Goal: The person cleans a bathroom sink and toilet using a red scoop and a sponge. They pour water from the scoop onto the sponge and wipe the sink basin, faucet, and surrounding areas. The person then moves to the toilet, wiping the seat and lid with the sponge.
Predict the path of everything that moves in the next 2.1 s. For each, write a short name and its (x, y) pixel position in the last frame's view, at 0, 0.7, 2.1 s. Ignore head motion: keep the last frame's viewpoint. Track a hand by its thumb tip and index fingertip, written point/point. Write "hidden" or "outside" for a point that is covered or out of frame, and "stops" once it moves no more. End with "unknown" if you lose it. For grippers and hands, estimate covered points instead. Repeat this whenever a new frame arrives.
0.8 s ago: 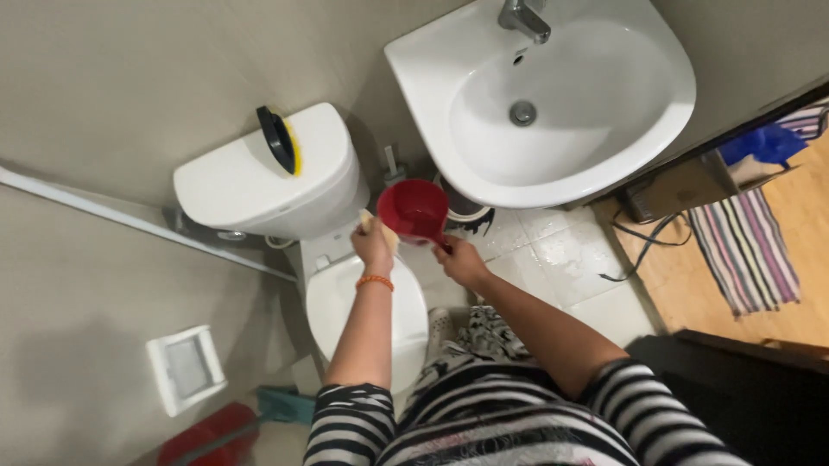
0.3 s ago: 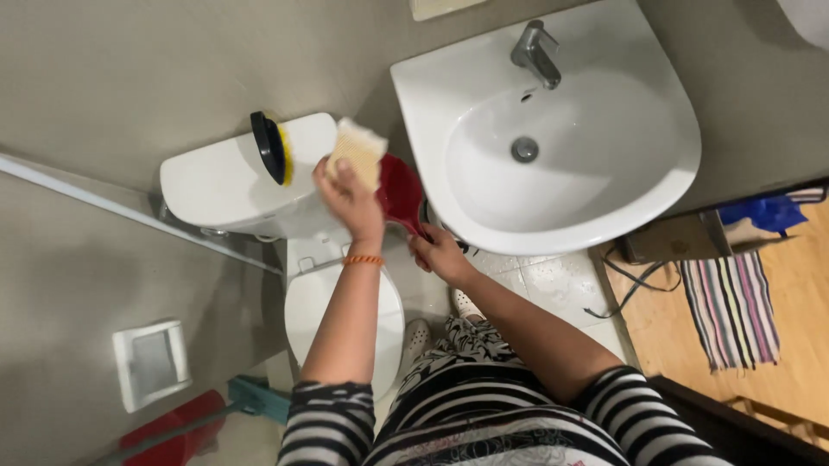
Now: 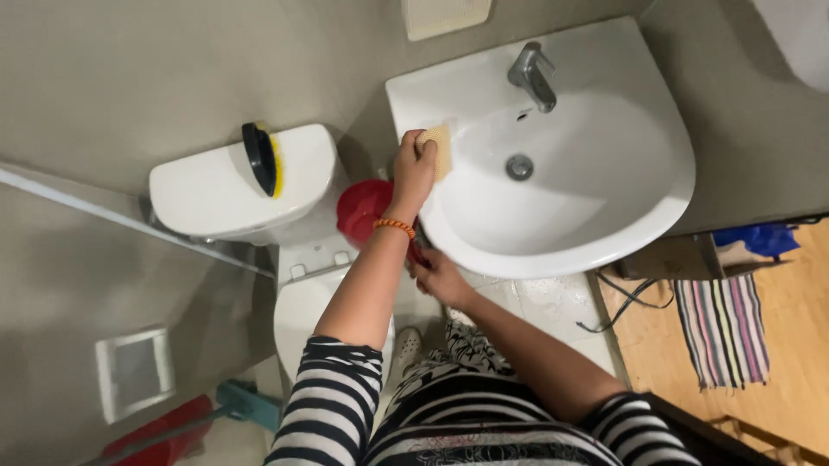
red plastic scoop: (367, 215) (357, 223) (235, 287)
yellow sponge: (437, 149) (432, 84) (401, 114)
left hand: (431, 141)/(428, 135) (452, 129)/(435, 99) (263, 312)/(285, 308)
right hand: (412, 267)/(412, 271) (408, 271)/(407, 256) (299, 259)/(286, 241)

